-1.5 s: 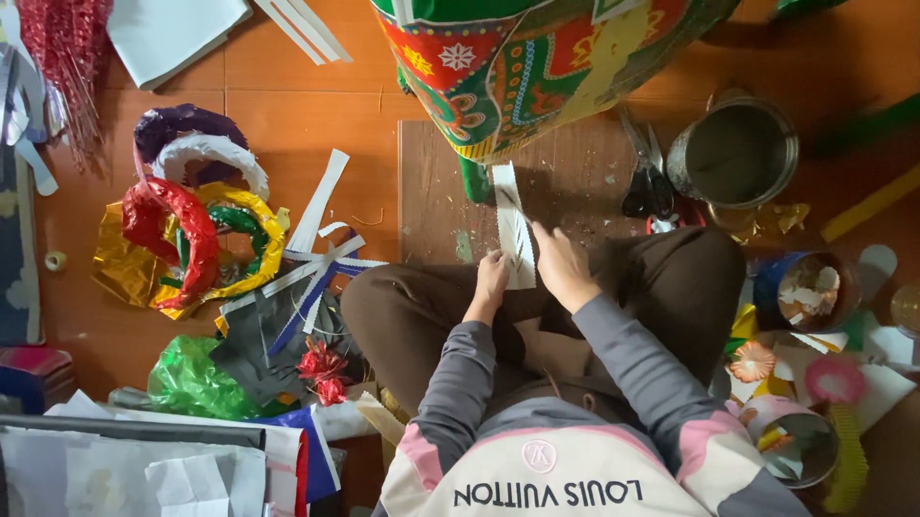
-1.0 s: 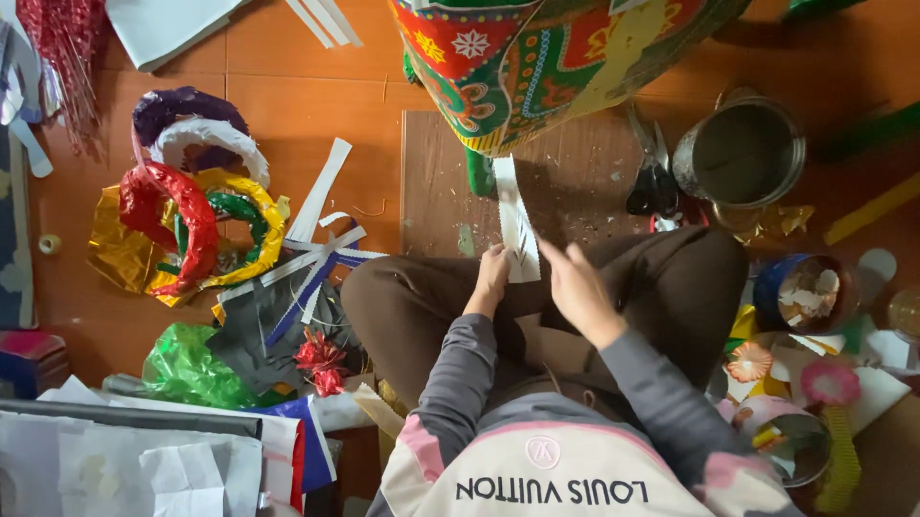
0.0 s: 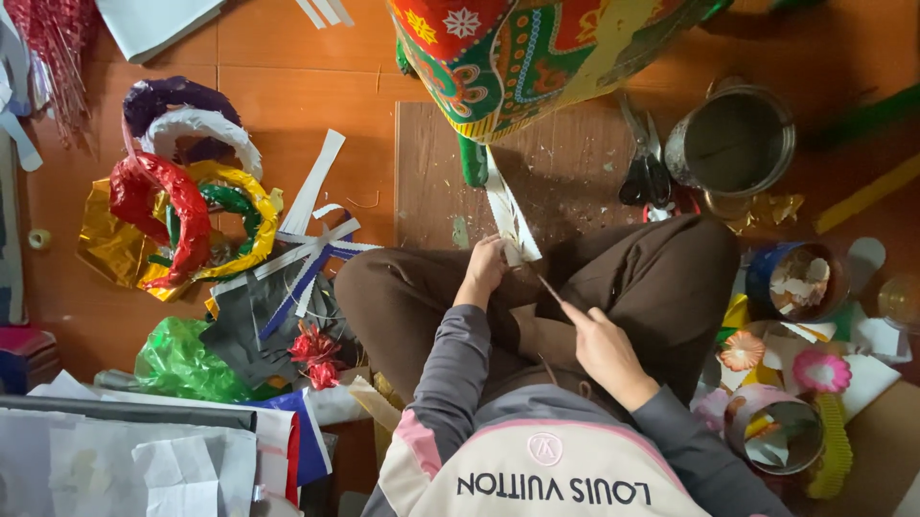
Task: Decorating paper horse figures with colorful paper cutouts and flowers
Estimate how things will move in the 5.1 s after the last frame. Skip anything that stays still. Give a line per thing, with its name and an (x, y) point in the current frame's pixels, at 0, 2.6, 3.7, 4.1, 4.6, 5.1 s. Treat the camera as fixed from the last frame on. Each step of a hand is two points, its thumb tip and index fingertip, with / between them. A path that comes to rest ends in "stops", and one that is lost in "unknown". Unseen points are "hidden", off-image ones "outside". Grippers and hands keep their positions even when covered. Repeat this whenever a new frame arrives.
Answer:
yellow fringed paper strip: (507, 211) hidden (631, 278) (660, 358) hidden hidden
thin wooden glue stick: (546, 284) hidden hidden hidden outside outside
green paper horse: (532, 55) (553, 56) (621, 268) stops
left hand: (510, 240)/(514, 238) (486, 268)/(477, 248) (521, 351)/(512, 303) outside unknown
right hand: (582, 330)/(564, 306) (567, 300)/(555, 303) (867, 197)/(831, 203) outside unknown

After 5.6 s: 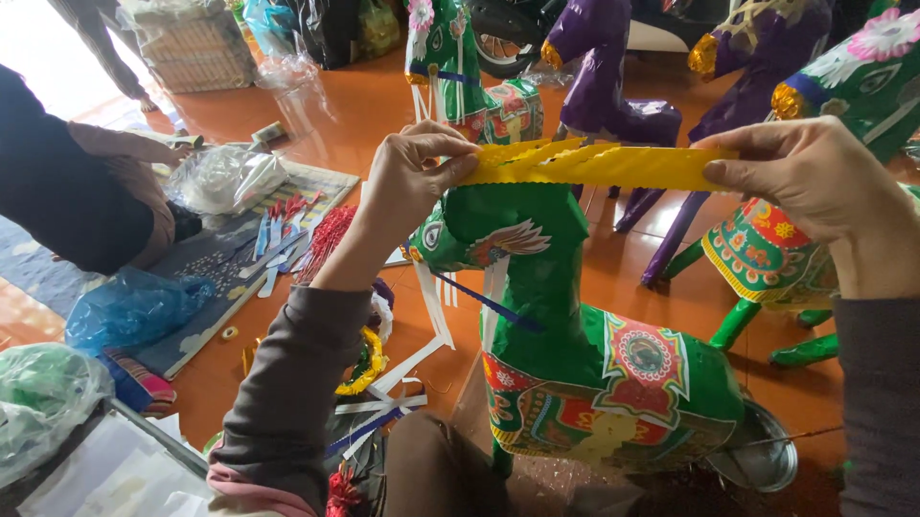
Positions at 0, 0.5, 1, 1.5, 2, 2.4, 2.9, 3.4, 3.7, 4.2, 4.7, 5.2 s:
yellow fringed paper strip: (589, 164) (571, 178) (558, 182) stops
left hand: (478, 160)/(481, 151) (475, 160)/(479, 155) (474, 166)/(471, 156) (472, 167)/(468, 161) (474, 168)/(469, 161) (473, 170)/(468, 159) (470, 169)/(467, 160) (470, 170)/(467, 161) (471, 171)/(466, 161) (469, 174)/(466, 160) (466, 172)/(461, 128) (445, 150)/(447, 122)
right hand: (707, 169)/(697, 147) (677, 224)/(673, 206) (614, 260)/(620, 248) (582, 272)/(589, 264) (574, 272)/(578, 271) (570, 282)/(574, 269) (580, 270)/(582, 267) (583, 261)/(610, 227) (580, 264)/(604, 231) (604, 236)/(627, 198) (583, 264)/(595, 238) (607, 282)/(615, 258)

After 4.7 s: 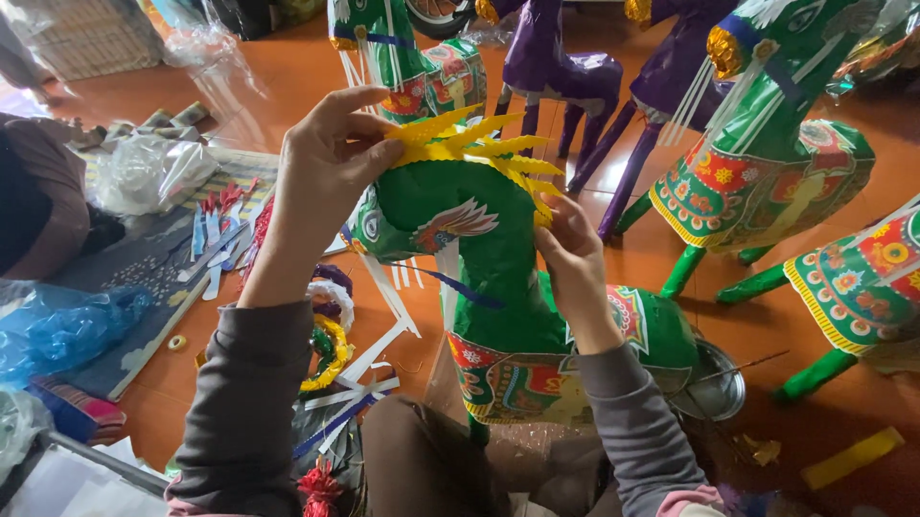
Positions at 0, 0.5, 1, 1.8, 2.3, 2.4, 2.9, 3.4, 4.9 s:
yellow fringed paper strip: (492, 149) (571, 105) stops
green paper horse: (529, 327) (529, 327) (529, 327) (552, 353) (550, 349) (528, 325) (550, 273) (567, 259) (569, 260)
left hand: (400, 145)/(388, 95) (372, 121)/(371, 89) (407, 150)/(422, 137) (445, 316)/(442, 294) (467, 313)/(457, 288) (472, 325)/(460, 301) (482, 377)/(477, 362) (492, 369)/(480, 348) (476, 378)/(467, 346)
right hand: (537, 230)/(547, 202) (562, 245)/(568, 220) (584, 307)/(575, 292) unknown

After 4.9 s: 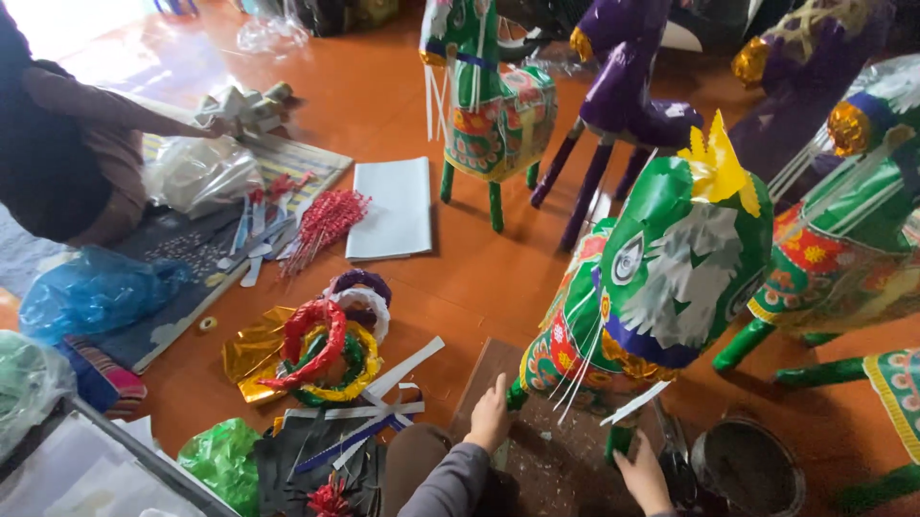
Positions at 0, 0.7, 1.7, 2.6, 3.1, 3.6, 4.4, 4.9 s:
green paper horse: (632, 309) (603, 301) (603, 301) (603, 301) (603, 301) (603, 301) (631, 317) (627, 318)
blue pen: hidden hidden hidden hidden hidden hidden outside (876, 143)
left hand: (508, 412)/(503, 376) (498, 422)/(498, 420) (497, 379)/(495, 356) (489, 418)/(484, 416) (470, 411)/(468, 406) (486, 362)/(488, 353) (660, 336)/(614, 253) (657, 334)/(609, 256)
right hand: (614, 445)/(643, 432) (595, 465)/(603, 486) (725, 458)/(720, 466) outside outside outside outside (838, 170)/(876, 170)

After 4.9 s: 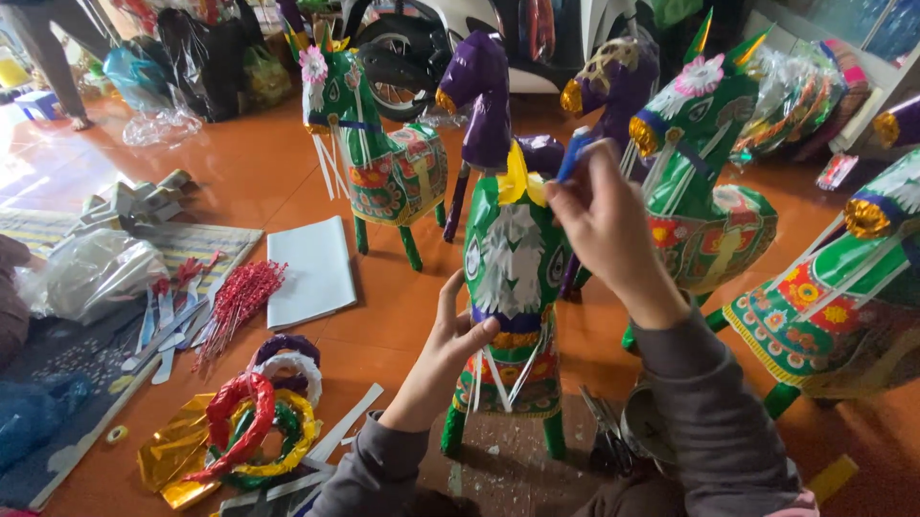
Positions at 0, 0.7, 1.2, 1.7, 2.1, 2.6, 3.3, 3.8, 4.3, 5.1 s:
green paper horse: (509, 319) (506, 314) (514, 317) (510, 314) (491, 312) stops
blue pen: (572, 158) (465, 133) (471, 147) (546, 138) (685, 388) outside hidden hidden hidden hidden
green foil horse ear: hidden hidden hidden hidden hidden hidden outside (639, 508) (510, 479) (516, 473)
green foil horse ear: hidden hidden hidden hidden hidden hidden outside outside (488, 498) (487, 482)
left hand: (493, 318)/(463, 269) (483, 313)/(461, 263) (483, 315)/(461, 266) (473, 321)/(452, 266) (478, 428)/(456, 367) (544, 491)/(547, 485) (570, 504)/(570, 503) outside/(602, 509) (497, 494)/(497, 483) (516, 482)/(515, 470)
right hand: (559, 178)/(580, 174) (456, 156)/(478, 144) (461, 172)/(468, 149) (591, 99)/(621, 147) (689, 404)/(692, 379) outside outside outside (609, 423)/(617, 410) (615, 426)/(620, 401)

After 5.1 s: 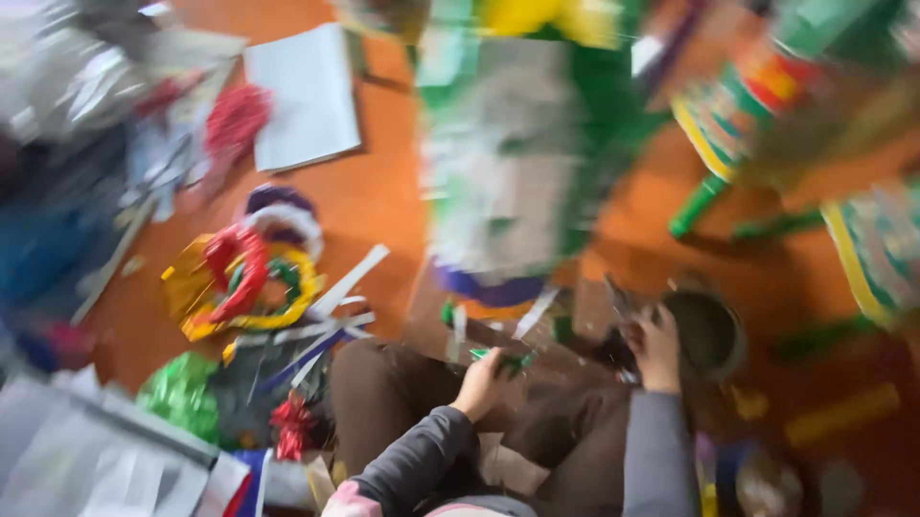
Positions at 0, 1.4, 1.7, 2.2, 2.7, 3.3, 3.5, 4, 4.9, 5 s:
green foil horse ear: (510, 363) (520, 402) (534, 389) (540, 387) (545, 392) (558, 400) (551, 399) (553, 400) (602, 392) (586, 389)
small gold foil cutout: (742, 404) (742, 404) (742, 404) (742, 404) (742, 404) (742, 404) (759, 404) (780, 404) (613, 399) (594, 404)
left hand: (510, 367)/(511, 356) (497, 404)/(497, 408) (519, 387)/(512, 381) (526, 397)/(531, 393) (533, 406)/(540, 402) (551, 414)/(556, 412) (546, 414)/(551, 413) (545, 415)/(548, 411) (601, 420)/(607, 400) (592, 415)/(596, 395)
right hand: (631, 329)/(644, 305) (584, 411)/(580, 409) (748, 482)/(757, 488) outside (763, 411)/(775, 416) (771, 409)/(774, 410) (766, 409)/(769, 409) (782, 404)/(785, 402) (610, 414)/(613, 399) (586, 412)/(587, 397)

